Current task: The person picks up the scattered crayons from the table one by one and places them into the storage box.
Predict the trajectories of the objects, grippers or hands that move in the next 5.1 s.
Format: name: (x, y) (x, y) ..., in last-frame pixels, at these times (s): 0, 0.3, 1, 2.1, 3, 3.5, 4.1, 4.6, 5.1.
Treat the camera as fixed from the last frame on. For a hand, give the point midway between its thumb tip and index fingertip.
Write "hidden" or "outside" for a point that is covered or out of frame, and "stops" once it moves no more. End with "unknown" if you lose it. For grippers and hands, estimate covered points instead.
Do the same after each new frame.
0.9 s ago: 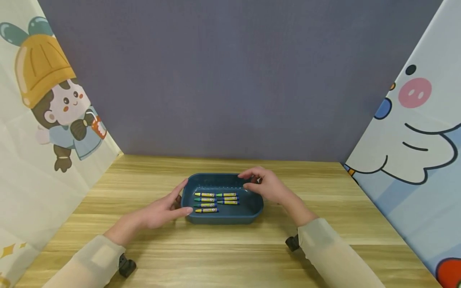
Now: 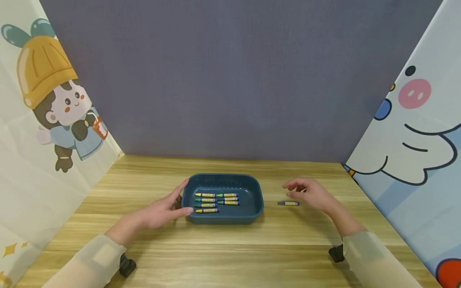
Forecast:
gray-blue crayon with yellow wrapper: (289, 203) (289, 203) (288, 204) (287, 200) (275, 185) (255, 187) (242, 191) (236, 195) (231, 203)
right hand: (289, 191) (294, 199) (292, 206) (291, 203) (279, 188) (260, 190) (245, 193) (240, 198) (237, 205)

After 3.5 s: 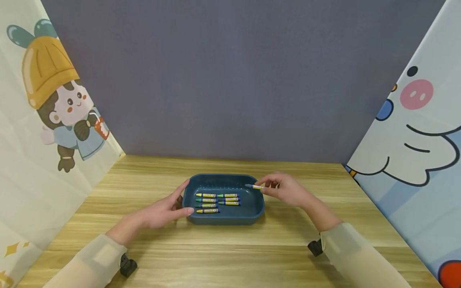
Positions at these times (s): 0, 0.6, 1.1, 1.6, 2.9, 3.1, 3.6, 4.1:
gray-blue crayon with yellow wrapper: (256, 187) (243, 192) (237, 195) (232, 203) (227, 206) stops
right hand: (261, 190) (246, 194) (241, 198) (238, 205) (233, 209) stops

